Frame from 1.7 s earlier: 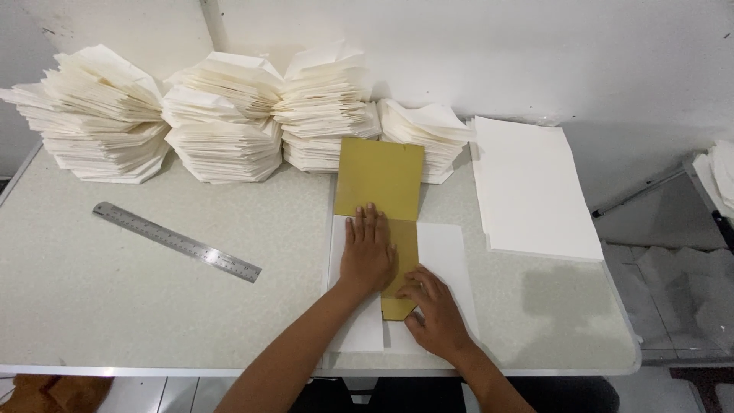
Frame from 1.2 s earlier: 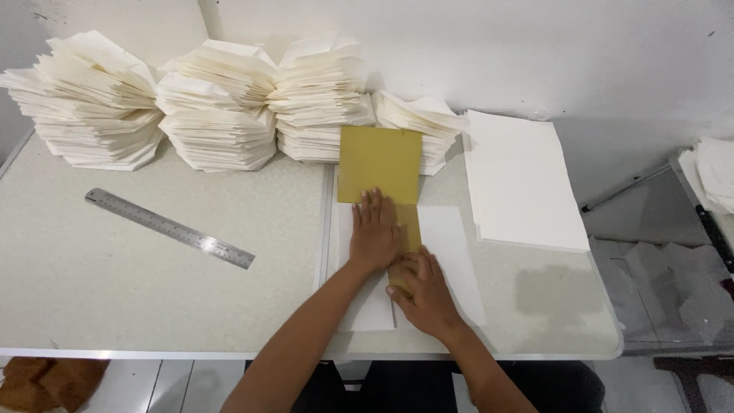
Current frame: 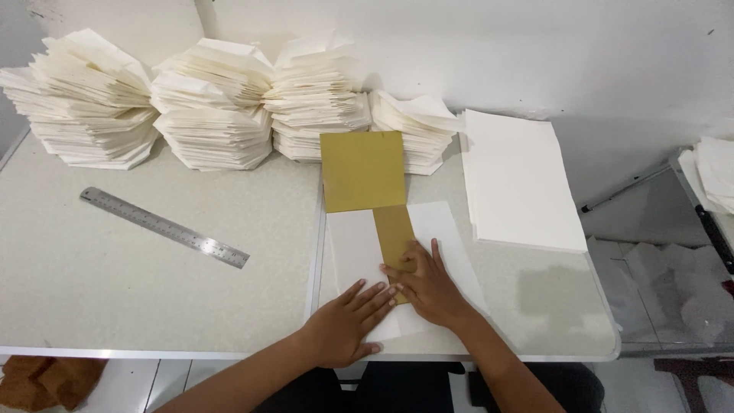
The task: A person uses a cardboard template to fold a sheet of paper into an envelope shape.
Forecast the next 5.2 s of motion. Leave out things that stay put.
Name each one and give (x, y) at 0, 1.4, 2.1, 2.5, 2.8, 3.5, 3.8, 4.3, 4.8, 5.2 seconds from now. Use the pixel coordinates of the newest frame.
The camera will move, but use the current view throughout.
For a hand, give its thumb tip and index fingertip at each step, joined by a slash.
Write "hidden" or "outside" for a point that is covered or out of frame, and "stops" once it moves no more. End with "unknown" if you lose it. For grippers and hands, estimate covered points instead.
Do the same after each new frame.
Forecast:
mustard-yellow cardboard template: (373, 196) (377, 191) (378, 180) stops
white paper sheet: (396, 275) (385, 273) (393, 270) (392, 268) (391, 268) (391, 266) (377, 264) stops
left hand: (383, 349)/(395, 302) (373, 268)/(364, 236) (385, 265)/(380, 232) (385, 264)/(382, 225) (384, 265)/(383, 224) (386, 265)/(380, 220) (376, 255)/(372, 219) (367, 249)/(368, 219) (382, 256)/(380, 217) (381, 253)/(375, 214)
right hand: (399, 281)/(381, 267) (411, 275)/(388, 256) (419, 266)/(442, 228) (432, 254)/(466, 224) (429, 257)/(464, 227) (435, 226)/(445, 192) (387, 234)/(388, 190) (374, 247)/(369, 214) (373, 305)/(367, 264) (395, 267)/(403, 235)

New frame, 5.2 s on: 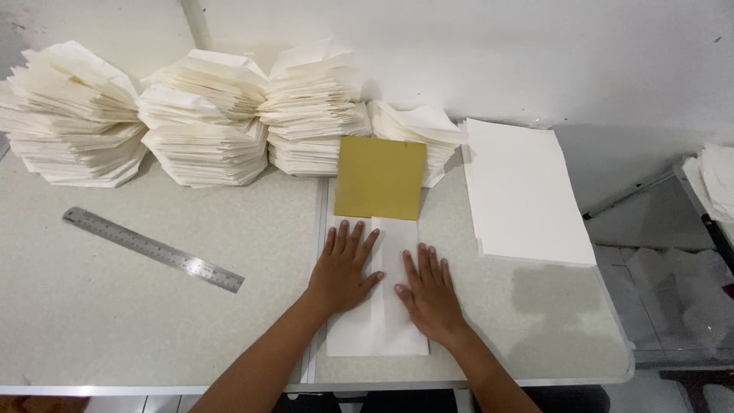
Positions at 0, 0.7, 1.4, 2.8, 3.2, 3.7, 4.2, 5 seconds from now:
mustard-yellow cardboard template: (378, 198) (378, 198) (378, 198) (378, 198) (378, 198) (380, 193) (379, 213) (376, 242)
white paper sheet: (381, 287) (378, 287) (376, 288) (378, 285) (376, 310) stops
left hand: (384, 273)/(376, 231) (380, 273)/(377, 237) (385, 277)/(381, 237) (391, 303)/(381, 242) (392, 307)/(381, 241) (392, 308)/(379, 238) (390, 312)/(379, 238) (362, 309)/(327, 229)
right hand: (398, 287)/(406, 252) (376, 255)/(378, 230) (387, 309)/(381, 273) (393, 257)/(400, 231) (376, 250)/(370, 224) (382, 243)/(373, 216) (408, 220)/(417, 198) (419, 252)/(402, 239)

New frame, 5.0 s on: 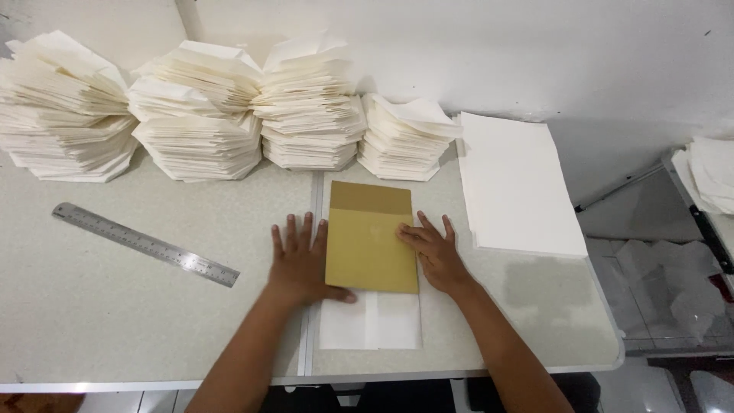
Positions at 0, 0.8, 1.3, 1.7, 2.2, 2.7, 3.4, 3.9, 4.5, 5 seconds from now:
mustard-yellow cardboard template: (372, 236) (377, 237) (380, 239) (377, 237) (375, 228) (380, 224) stops
white paper sheet: (370, 306) (370, 306) (370, 306) (370, 306) (370, 306) (370, 306) (370, 306) (376, 300) (378, 299) (379, 281)
left hand: (358, 303)/(322, 223) (361, 266)/(350, 222) (369, 250)/(355, 212) (360, 236)/(339, 203) (358, 218)/(333, 199) (375, 220)/(356, 197) (373, 219)/(352, 192) (385, 227)/(354, 192) stops
right hand: (414, 245)/(397, 233) (408, 245)/(397, 235) (395, 237)/(395, 233) (397, 236)/(394, 227) (391, 229)/(399, 212) (393, 229)/(398, 214) (352, 385)/(363, 360) (339, 380)/(362, 335) (325, 389)/(361, 330) (320, 359)/(370, 284)

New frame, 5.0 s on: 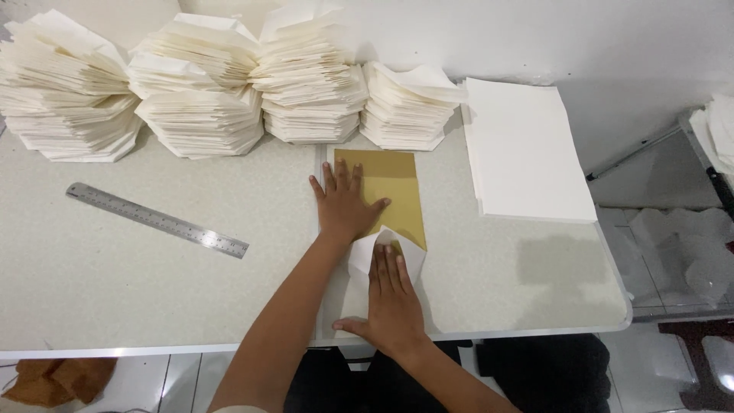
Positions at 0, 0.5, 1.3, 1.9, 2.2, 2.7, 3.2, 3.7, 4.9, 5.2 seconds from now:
left hand: (389, 198)/(356, 163) (389, 218)/(387, 203) (386, 205)/(378, 221) (378, 201)/(368, 201) (373, 201)/(362, 204) (371, 210)/(362, 208) (370, 208)/(360, 210) (372, 207)/(361, 212) (372, 204)/(359, 198) (373, 203)/(358, 199)
right hand: (330, 325)/(375, 251) (338, 304)/(377, 241) (345, 300)/(373, 248) (369, 275)/(385, 229) (374, 262)/(380, 223) (377, 251)/(379, 215) (376, 252)/(379, 217) (369, 250)/(377, 215) (394, 313)/(394, 268) (393, 330)/(379, 294)

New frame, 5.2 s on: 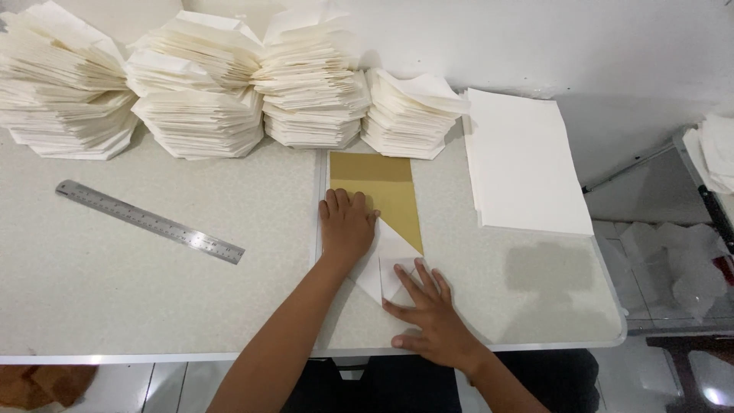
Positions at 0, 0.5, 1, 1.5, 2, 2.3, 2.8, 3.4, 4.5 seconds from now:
left hand: (373, 211)/(358, 206) (376, 211)/(359, 207) (375, 214)/(360, 209) (376, 212)/(358, 203) (376, 213)/(358, 204) (374, 210)/(356, 207) (360, 249)/(354, 244) (359, 251)/(354, 247) (355, 237)/(349, 235)
right hand: (392, 343)/(378, 305) (352, 314)/(342, 266) (389, 350)/(366, 295) (348, 307)/(341, 261) (356, 256)/(361, 227) (364, 246)/(370, 220) (390, 251)/(397, 245) (389, 250)/(399, 250) (385, 237)/(392, 238)

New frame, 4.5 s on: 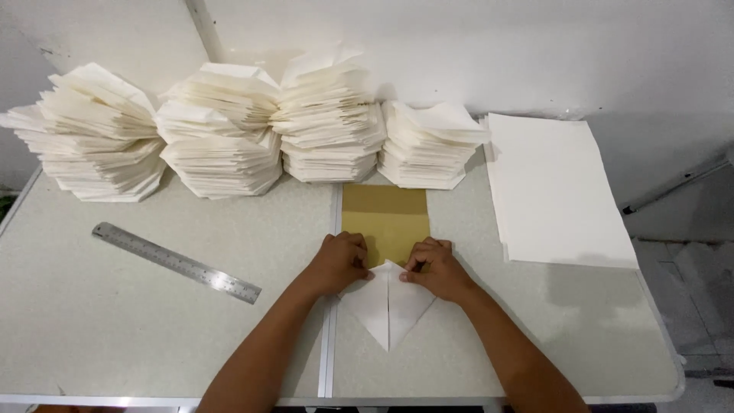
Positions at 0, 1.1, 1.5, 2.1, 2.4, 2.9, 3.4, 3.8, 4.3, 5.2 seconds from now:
white paper sheet: (388, 299) (387, 307) (387, 307) (385, 304) (385, 305) (384, 307) (379, 299) (378, 290) (391, 289) (396, 285)
left hand: (369, 275)/(362, 273) (374, 294)/(373, 290) (380, 295)/(377, 276) (384, 282)/(376, 282) (383, 284)/(372, 284) (371, 283)/(365, 280) (368, 267)/(362, 273) (370, 260)/(363, 263) (396, 318)/(397, 268) (393, 287)/(395, 282)
right hand: (401, 274)/(409, 274) (394, 286)/(405, 290) (387, 300)/(394, 274) (389, 278)/(396, 278) (390, 277)/(398, 283) (390, 279)/(400, 284) (404, 273)/(394, 266) (385, 298)/(374, 280) (407, 285)/(389, 272) (405, 295)/(396, 288)

